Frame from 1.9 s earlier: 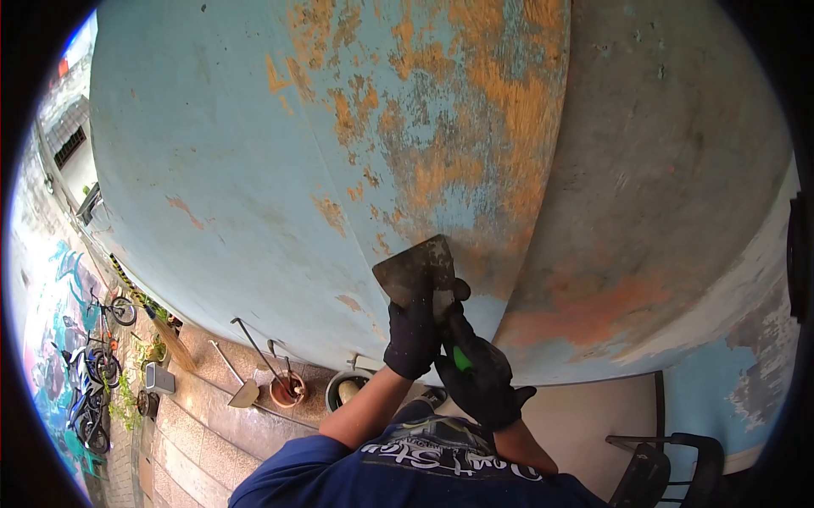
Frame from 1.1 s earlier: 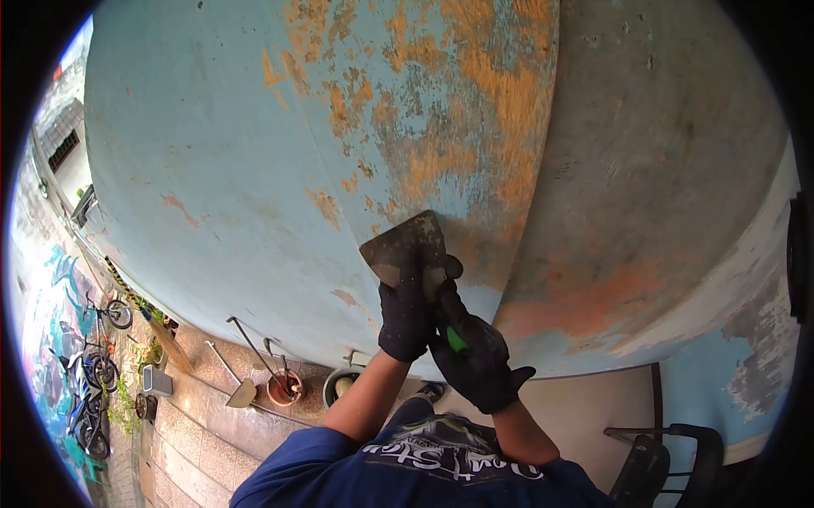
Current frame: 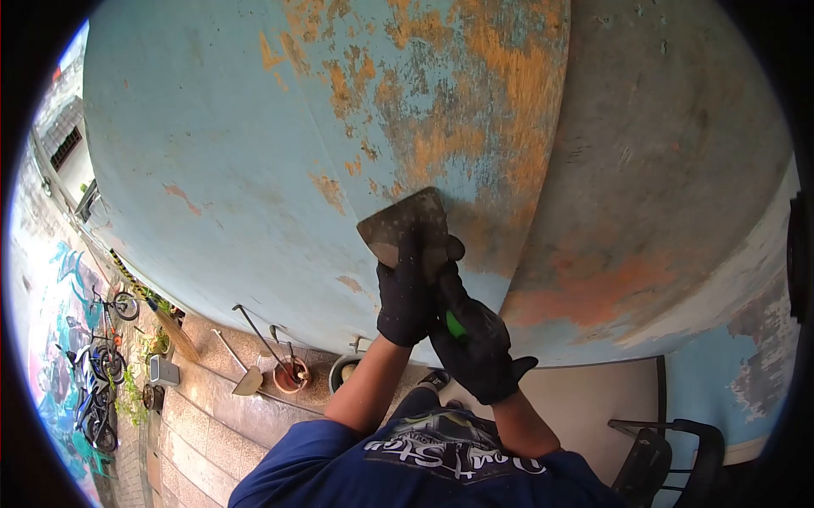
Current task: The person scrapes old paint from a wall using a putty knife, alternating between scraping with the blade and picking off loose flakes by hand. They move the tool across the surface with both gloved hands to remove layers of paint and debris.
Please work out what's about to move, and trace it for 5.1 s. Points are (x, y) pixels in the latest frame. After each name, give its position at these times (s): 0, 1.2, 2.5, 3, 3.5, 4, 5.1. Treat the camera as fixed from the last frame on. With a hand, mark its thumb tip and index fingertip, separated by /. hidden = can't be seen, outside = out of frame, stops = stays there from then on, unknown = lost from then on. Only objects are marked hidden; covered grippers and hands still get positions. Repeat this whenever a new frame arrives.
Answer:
putty knife with green and black handle: (421, 249) (419, 252) (428, 242) (431, 237) (441, 236) (444, 245) (452, 255)
left hand: (435, 252)/(435, 247) (421, 238)/(433, 237) (432, 229)/(443, 235) (432, 225)/(443, 225) (436, 220)/(456, 225) (438, 215)/(461, 227) (449, 233)/(465, 240)
right hand: (436, 330)/(446, 281) (436, 325)/(449, 274) (445, 321)/(453, 272) (450, 321)/(462, 265) (460, 318)/(476, 262) (454, 321)/(471, 268) (461, 321)/(481, 275)

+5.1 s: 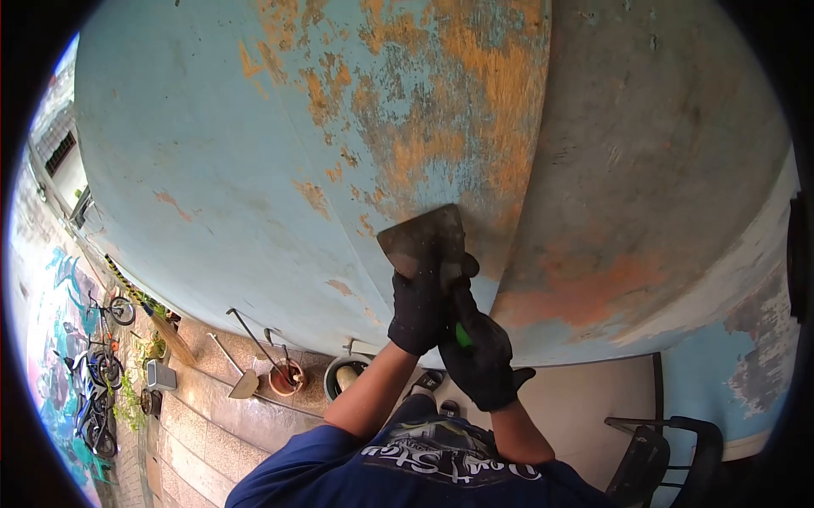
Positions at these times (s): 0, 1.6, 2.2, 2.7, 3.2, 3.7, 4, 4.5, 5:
putty knife with green and black handle: (436, 260) (440, 254) (445, 333) (432, 311) (436, 287) (426, 279) stops
left hand: (433, 238)/(450, 245) (478, 262)/(460, 231) (461, 328)/(469, 333) (422, 369)/(421, 331) (436, 352)/(412, 312) (423, 340)/(405, 309) (419, 335)/(405, 308) stops
right hand: (446, 327)/(465, 281) (445, 328)/(461, 281) (492, 327)/(482, 274) (492, 262)/(469, 238) (535, 233)/(484, 260) (512, 246)/(477, 258) (519, 245)/(470, 248) (537, 250)/(482, 253) (531, 258)/(477, 247)

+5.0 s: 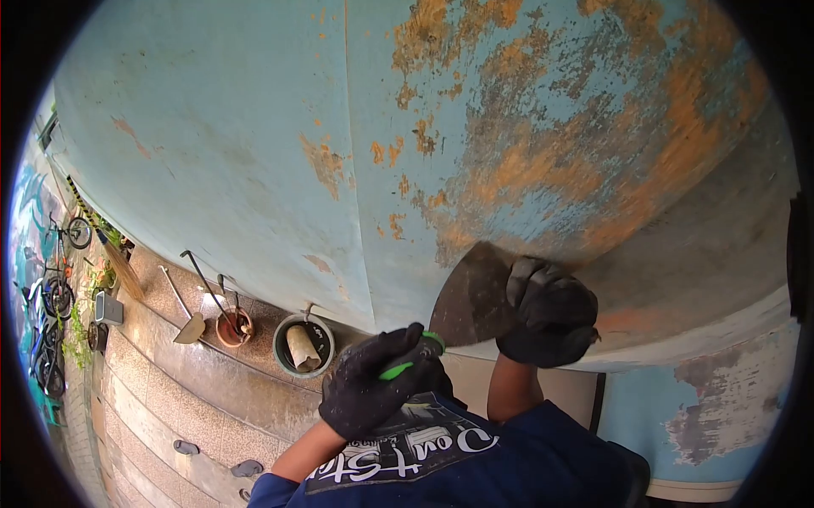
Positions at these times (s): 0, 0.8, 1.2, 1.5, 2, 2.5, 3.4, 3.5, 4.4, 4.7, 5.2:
putty knife with green and black handle: (458, 317) (457, 313) (455, 317) (452, 315) (452, 320) (449, 324) (455, 322) (455, 323) (461, 315) (463, 314) (469, 306)
right hand: (605, 342)/(546, 307) (611, 336)/(545, 317) (604, 327)/(539, 312) (599, 330)/(543, 303) (602, 323)/(544, 309) (597, 315)/(537, 307) (615, 301)/(551, 297) (611, 307)/(551, 303) (625, 280)/(573, 292) (630, 275)/(577, 286) (644, 267)/(593, 284)

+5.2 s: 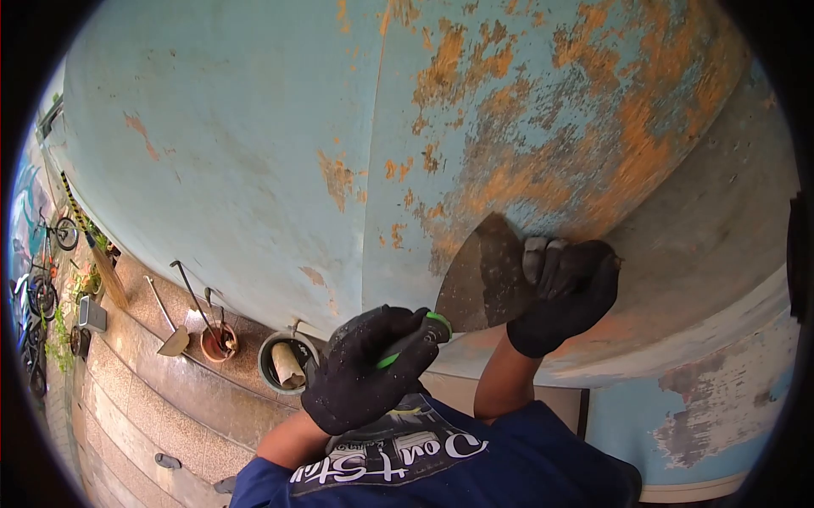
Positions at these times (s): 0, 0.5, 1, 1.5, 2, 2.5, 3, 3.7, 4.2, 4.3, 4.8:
putty knife with green and black handle: (463, 298) (466, 301) (468, 314) (466, 305) (466, 297) (470, 300) (469, 301) (472, 295) (474, 305) (479, 298) (482, 303)
left hand: (431, 346)/(424, 326) (436, 342)/(431, 331) (439, 354)/(433, 346) (438, 353)/(431, 336) (433, 337)/(432, 328) (432, 341)/(433, 329) (427, 337)/(426, 330) (436, 337)/(435, 331) (442, 341)/(441, 332) stops
right hand: (610, 262)/(567, 278) (611, 256)/(570, 269) (599, 259)/(560, 275) (605, 265)/(560, 283) (615, 265)/(569, 278) (616, 262)/(572, 279) (609, 259)/(572, 280) (617, 259)/(583, 269) (608, 257)/(573, 267) (618, 248)/(581, 267) (619, 250)/(581, 267)

